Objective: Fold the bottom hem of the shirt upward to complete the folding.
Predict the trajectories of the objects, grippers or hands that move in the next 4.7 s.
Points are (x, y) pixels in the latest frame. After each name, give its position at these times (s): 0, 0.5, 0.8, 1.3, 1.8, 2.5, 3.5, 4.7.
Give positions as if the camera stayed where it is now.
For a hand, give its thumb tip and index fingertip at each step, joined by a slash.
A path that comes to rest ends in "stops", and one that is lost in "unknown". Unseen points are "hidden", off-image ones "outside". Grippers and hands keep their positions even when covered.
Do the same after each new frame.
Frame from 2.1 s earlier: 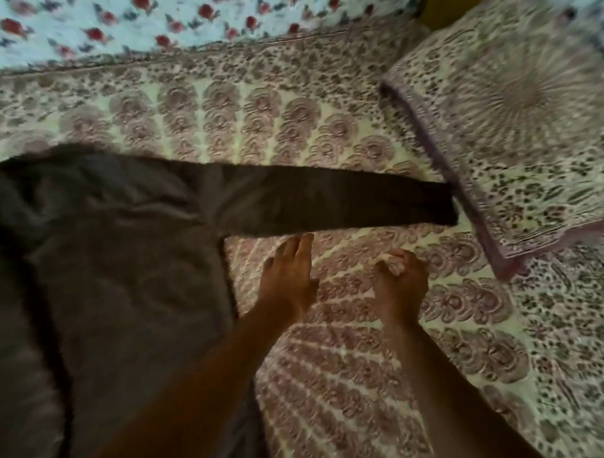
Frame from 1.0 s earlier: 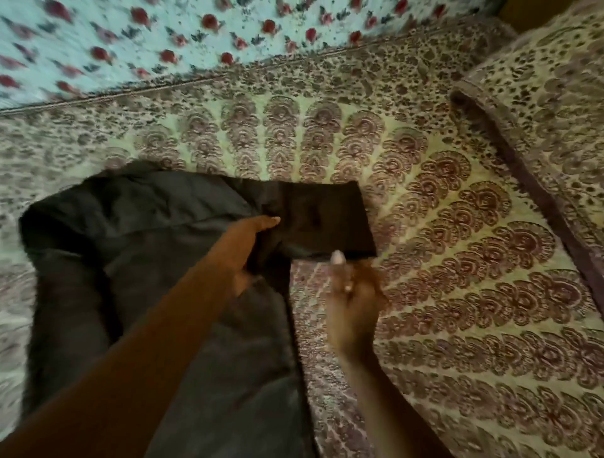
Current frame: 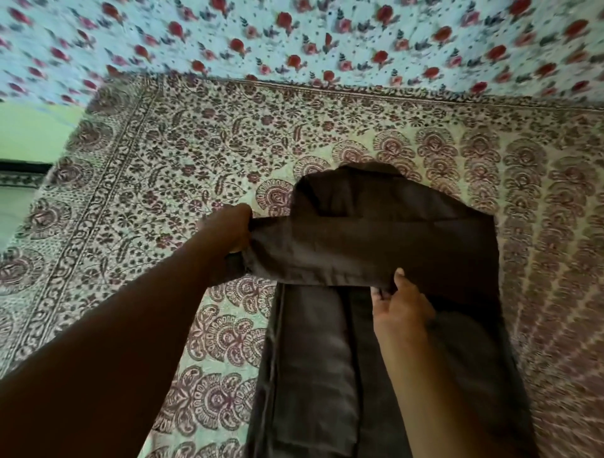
dark brown long-sleeved shirt: (382, 345) (381, 347) (384, 349) (368, 351) (371, 353) (381, 412) outside outside
left hand: (246, 236)/(248, 222) (301, 287)/(303, 252) (372, 318)/(383, 280) (400, 314)/(406, 291) (463, 367)/(464, 356) outside outside outside
right hand: (394, 268)/(404, 266) (396, 277)/(398, 284) (455, 315)/(475, 320) (453, 389)/(458, 352) outside outside outside outside

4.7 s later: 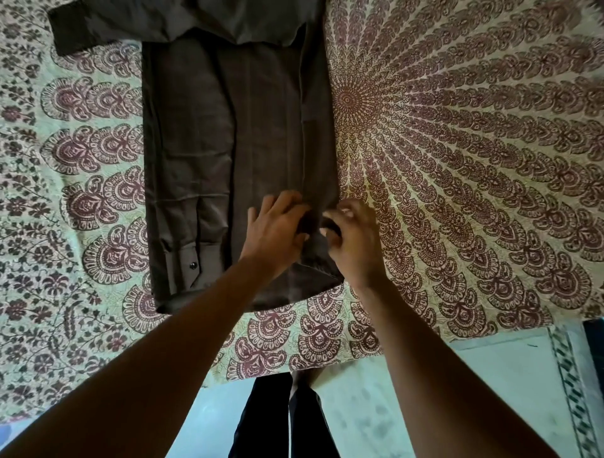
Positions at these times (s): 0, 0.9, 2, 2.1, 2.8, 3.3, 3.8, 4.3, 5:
dark brown long-sleeved shirt: (241, 128) (239, 122) (230, 116) (230, 116) (225, 67) (203, 48) (222, 77) (238, 108) (238, 114)
left hand: (306, 238)/(309, 206) (313, 272)/(316, 200) (239, 149)/(230, 123) (213, 127)/(204, 106) (96, 28)/(93, 26) (134, 16)/outside (260, 97)/(258, 71) (266, 177)/(279, 168) (256, 183)/(243, 175)
right hand: (327, 231)/(328, 216) (337, 276)/(334, 242) (284, 171)/(286, 158) (265, 142)/(263, 130) (171, 39)/(176, 20) outside (264, 30)/(269, 19) (311, 124)/(308, 112) (305, 140)/(309, 129)

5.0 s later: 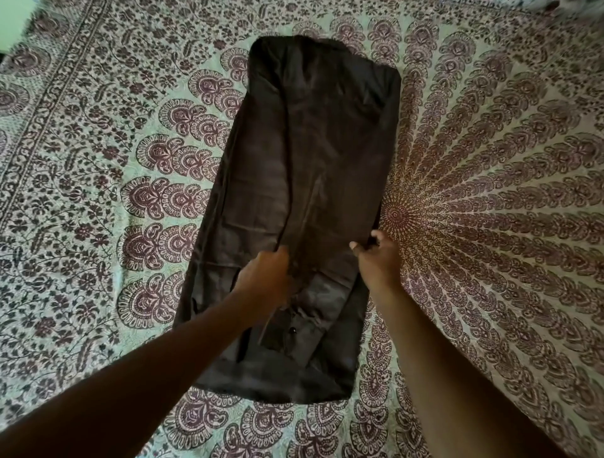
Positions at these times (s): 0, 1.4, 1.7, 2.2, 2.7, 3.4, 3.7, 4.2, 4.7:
dark brown long-sleeved shirt: (297, 212) (302, 179) (306, 166) (304, 163) (305, 164) (304, 165) (302, 175) stops
left hand: (294, 277)/(284, 264) (340, 154)/(337, 142) (329, 154)/(334, 153) (332, 159)/(333, 154) (330, 158)/(331, 154) (329, 148)/(329, 150) (331, 159)/(329, 149) (342, 135)/(331, 133) (353, 128)/(339, 121)
right hand: (348, 245)/(355, 236) (363, 113)/(380, 114) (362, 91)/(372, 96) (384, 82)/(383, 89) (382, 75)/(381, 93) (365, 116)/(382, 100) (374, 133)/(384, 130) (371, 128)/(375, 128) (376, 125)/(381, 126)

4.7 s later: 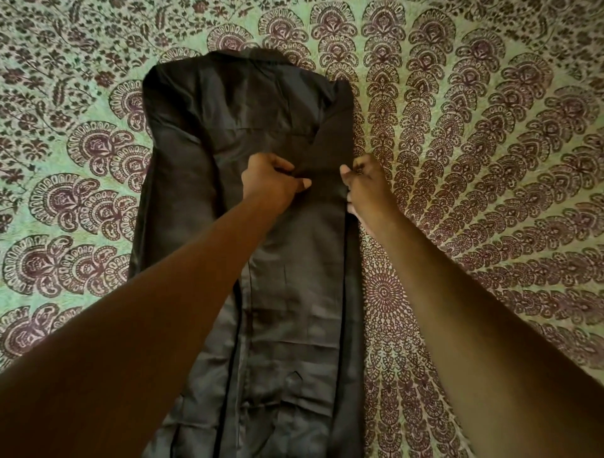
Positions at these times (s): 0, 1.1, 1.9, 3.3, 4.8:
dark brown long-sleeved shirt: (247, 260) (244, 276) (241, 314) (243, 348) (239, 346)
left hand: (309, 178)/(289, 168) (293, 252)/(270, 217) (258, 404)/(261, 363) outside/(272, 446) outside
right hand: (340, 169)/(347, 171) (329, 291)/(365, 229) (316, 382)/(366, 326) outside/(378, 414) outside

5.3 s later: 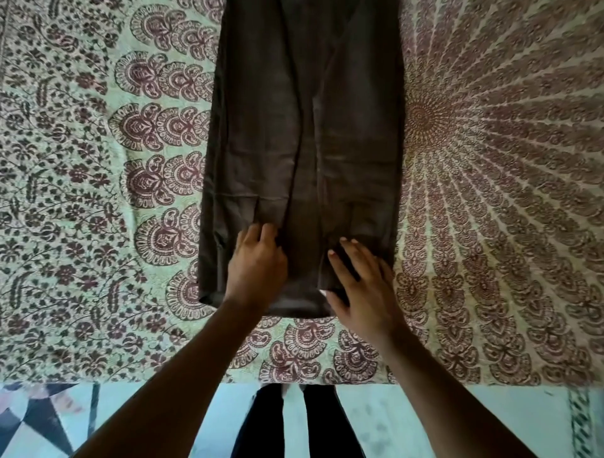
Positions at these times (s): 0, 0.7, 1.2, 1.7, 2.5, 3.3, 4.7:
dark brown long-sleeved shirt: (307, 128) (310, 118) (309, 120) (309, 86) (313, 48) stops
left hand: (278, 253)/(272, 238) (206, 274)/(227, 230) (213, 250)/(235, 236) (209, 180)/(232, 164) (245, 94)/(237, 97) (234, 82)/(210, 67) (195, 169)/(234, 124)
right hand: (327, 290)/(335, 255) (411, 290)/(379, 245) (388, 285)/(361, 260) (386, 195)/(377, 178) (377, 95)/(376, 91) (387, 81)/(396, 74) (409, 184)/(378, 145)

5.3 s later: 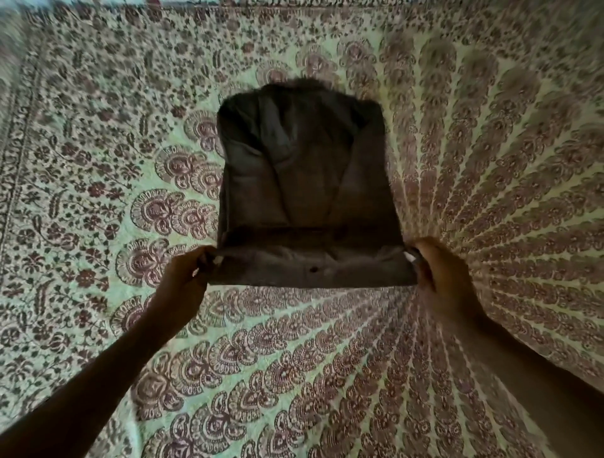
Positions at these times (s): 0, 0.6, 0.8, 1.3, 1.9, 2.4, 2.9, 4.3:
dark brown long-sleeved shirt: (307, 189) (303, 147) (302, 151) (299, 147) (299, 147) (305, 144) (314, 139) (8, 423)
left hand: (224, 259)/(232, 261) (217, 87)/(215, 88) (225, 83)/(217, 80) (287, 142)/(274, 106) (269, 127)/(251, 95) (254, 162)/(240, 151) (244, 167)/(260, 158) outside
right hand: (414, 260)/(403, 246) (371, 86)/(370, 60) (365, 87)/(374, 58) (313, 138)/(325, 105) (314, 133)/(328, 100) (254, 101)/(262, 123) (268, 124)/(276, 117) (37, 395)/(41, 361)

